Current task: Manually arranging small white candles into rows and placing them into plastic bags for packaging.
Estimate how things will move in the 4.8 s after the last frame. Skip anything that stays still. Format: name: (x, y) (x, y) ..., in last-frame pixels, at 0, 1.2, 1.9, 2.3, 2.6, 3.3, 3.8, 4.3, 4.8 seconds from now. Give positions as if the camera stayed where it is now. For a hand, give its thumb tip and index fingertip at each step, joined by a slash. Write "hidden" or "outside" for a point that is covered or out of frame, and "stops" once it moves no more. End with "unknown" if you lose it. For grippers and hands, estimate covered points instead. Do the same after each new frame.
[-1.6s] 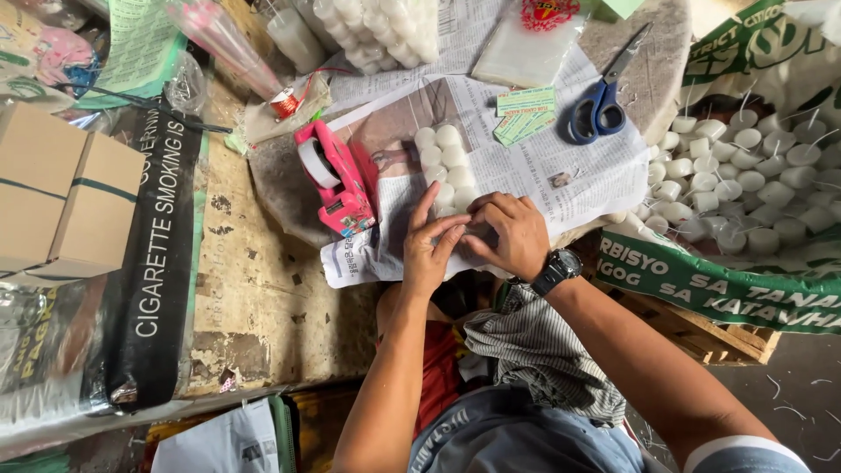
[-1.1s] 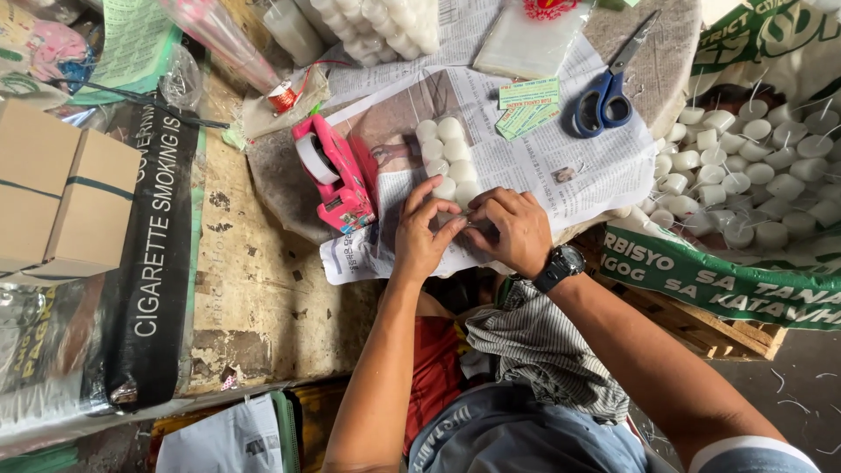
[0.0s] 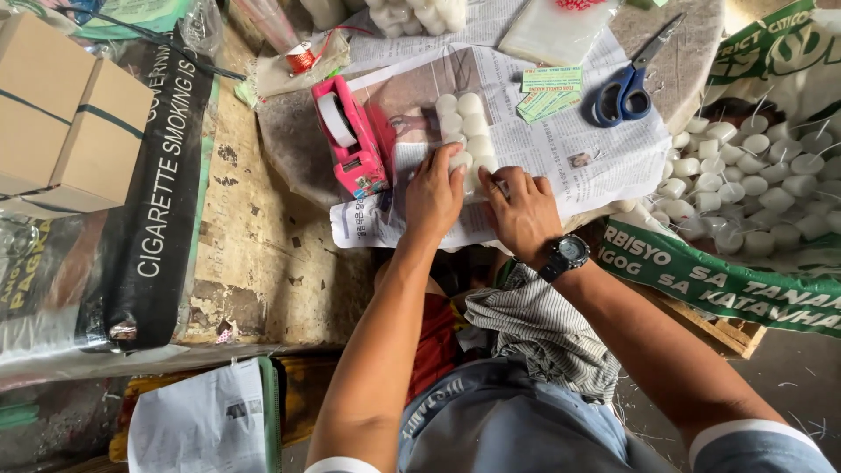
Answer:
left hand: (464, 170)/(460, 148) (406, 372)/(405, 375) (508, 341)/(502, 330) (509, 343)/(508, 335) (445, 310)/(458, 327) (333, 149)/(337, 174) (342, 153)/(348, 161) (337, 197)/(336, 195) (443, 214)/(452, 218)
right hand: (488, 203)/(486, 177) (566, 351)/(565, 287) (528, 341)/(528, 326) (533, 346)/(532, 328) (540, 343)/(540, 326) (420, 233)/(410, 201) (366, 175)/(370, 154) (364, 176)/(358, 155) (474, 213)/(465, 179)

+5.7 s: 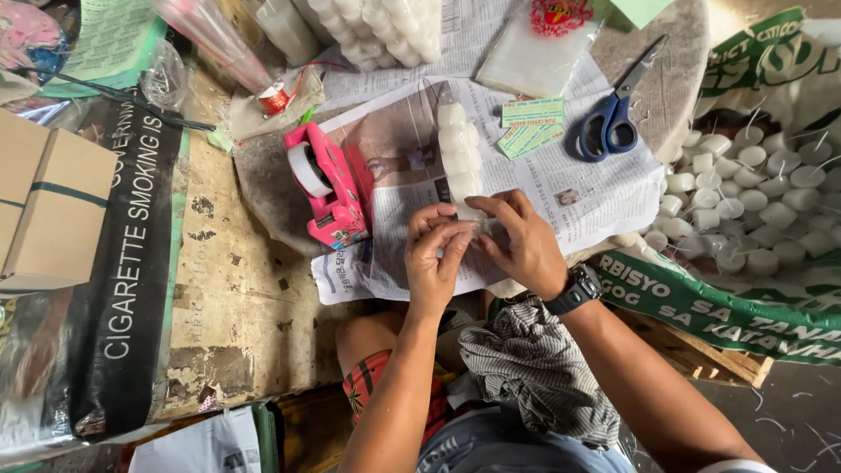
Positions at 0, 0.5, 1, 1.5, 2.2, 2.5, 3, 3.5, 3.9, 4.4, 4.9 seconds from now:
clear bag of small white candles: (463, 164) (462, 167) (460, 166) (463, 166) (471, 167) (472, 167) (476, 174) (440, 192) (459, 200) stops
left hand: (466, 227)/(474, 221) (477, 223)/(478, 216) (467, 205)/(450, 211) (470, 195)/(444, 191) (472, 236)/(459, 199) (476, 229)/(453, 199) (485, 256)/(455, 206) (451, 260)/(407, 220) (479, 271)/(462, 231) (474, 277)/(471, 251) (459, 250)/(465, 244)
right hand: (475, 236)/(472, 201) (474, 232)/(474, 204) (475, 234)/(477, 203) (477, 232)/(481, 204) (489, 242)/(469, 194) (480, 246)/(470, 203) (482, 200)/(495, 147) (457, 208)/(465, 176) (486, 280)/(473, 218) (472, 285)/(479, 226) (472, 279)/(474, 234)

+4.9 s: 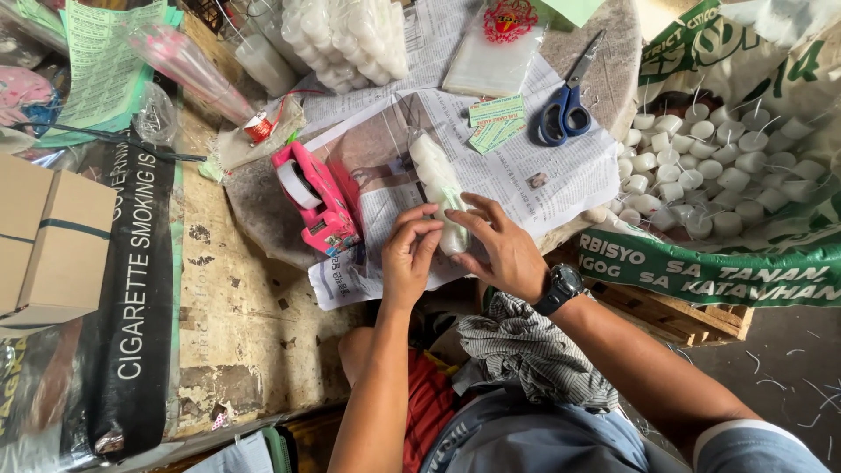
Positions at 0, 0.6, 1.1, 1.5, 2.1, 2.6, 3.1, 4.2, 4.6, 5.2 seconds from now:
clear bag of small white candles: (440, 191) (434, 192) (429, 190) (430, 190) (430, 193) (429, 195) (427, 196) (421, 198) (422, 196) (430, 195)
left hand: (437, 228)/(442, 223) (445, 255)/(432, 233) (293, 218)/(287, 227) (305, 208)/(311, 213) (299, 233)/(289, 221) (323, 231)/(319, 230) (325, 237)/(324, 240) (417, 263)/(428, 263) (416, 255)/(429, 252) (437, 251)/(430, 241)
right hand: (453, 254)/(449, 213) (458, 255)/(444, 222) (446, 256)/(440, 227) (444, 255)/(441, 227) (447, 257)/(442, 230) (445, 260)/(442, 232) (444, 259)/(440, 233) (436, 275)/(434, 230) (434, 264)/(436, 230) (441, 257)/(446, 227)

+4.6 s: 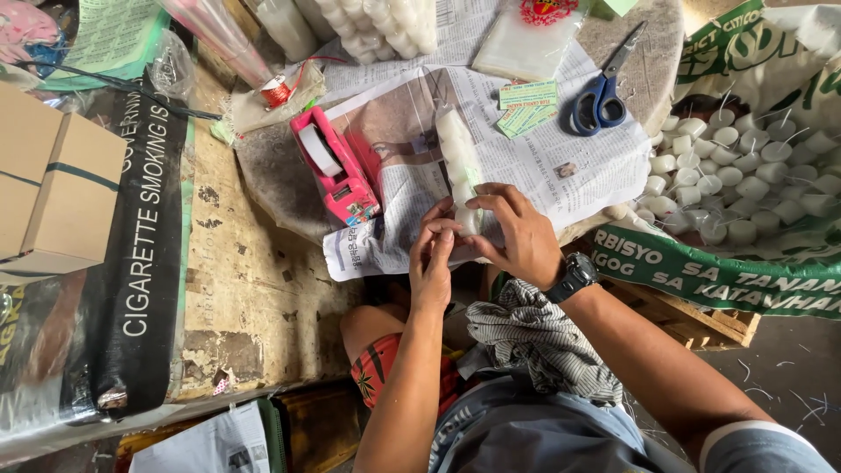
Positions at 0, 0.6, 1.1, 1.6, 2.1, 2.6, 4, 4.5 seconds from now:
clear bag of small white candles: (461, 168) (469, 168) (473, 170) (468, 171) (461, 169) (451, 176) (438, 183) (447, 169)
left hand: (449, 230)/(461, 228) (469, 228)/(462, 217) (468, 213)/(463, 217) (469, 205)/(458, 211) (450, 192)/(442, 194) (464, 229)/(452, 219) (447, 251)/(432, 231) (468, 244)/(455, 197)
right hand: (468, 240)/(471, 205) (475, 233)/(482, 203) (479, 237)/(482, 204) (479, 237)/(481, 207) (486, 235)/(472, 206) (483, 236)/(475, 207) (485, 228)/(476, 207) (498, 209)/(487, 177)

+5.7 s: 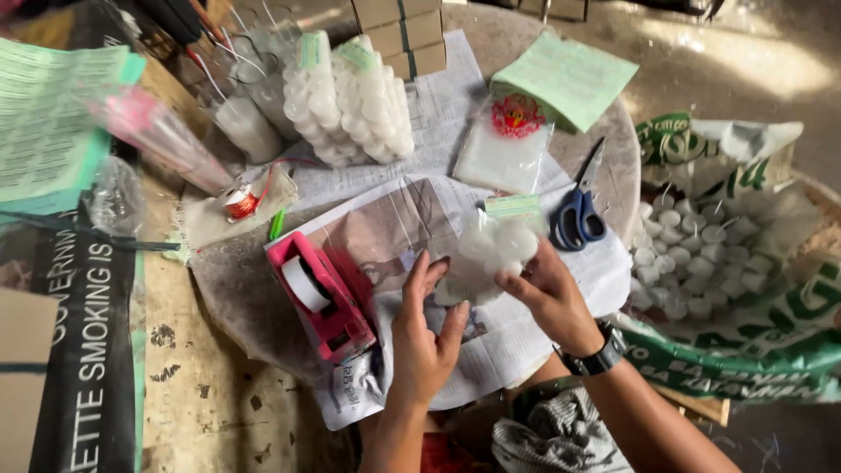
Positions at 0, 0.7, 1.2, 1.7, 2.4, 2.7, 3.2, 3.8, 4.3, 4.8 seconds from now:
clear bag of small white candles: (489, 256) (493, 280) (465, 296) (465, 287) (467, 280) (466, 280) (469, 282) (466, 271) (494, 271) (499, 266)
left hand: (464, 305)/(423, 256) (510, 320)/(474, 268) (485, 368)/(452, 353) (478, 358)/(452, 360) (474, 340)/(455, 360) (488, 360)/(454, 358) (468, 352)/(459, 359) (463, 331)/(458, 340) (497, 354)/(489, 339) (492, 335)/(486, 341)
right hand: (501, 275)/(501, 227) (522, 320)/(503, 278) (489, 375)/(503, 336) (490, 358)/(512, 352) (493, 350)/(509, 352) (501, 347)/(524, 342) (509, 344)/(517, 340) (484, 350)/(494, 326) (496, 340)/(489, 317) (496, 336)/(495, 322)

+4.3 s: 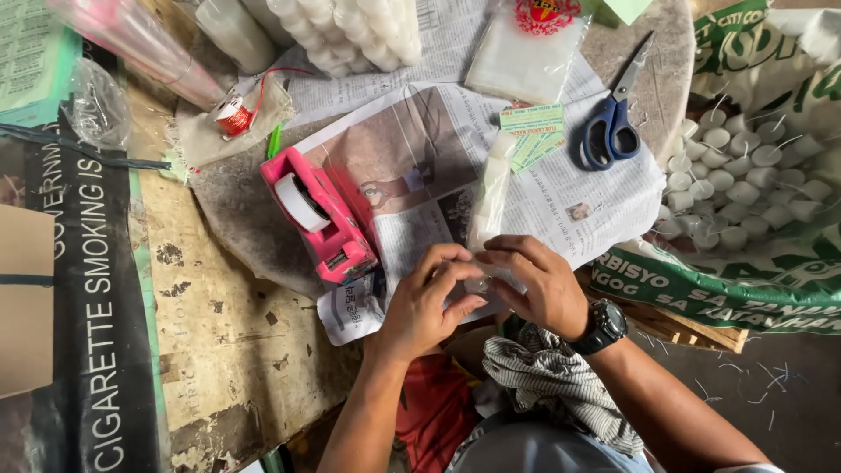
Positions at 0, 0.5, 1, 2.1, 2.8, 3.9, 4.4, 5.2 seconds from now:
left hand: (487, 296)/(479, 279) (483, 276)/(476, 281) (486, 278)/(475, 282) (348, 258)/(328, 263) (335, 230)/(324, 234) (361, 266)/(363, 270) (338, 295)/(337, 298) (478, 284)/(483, 280)

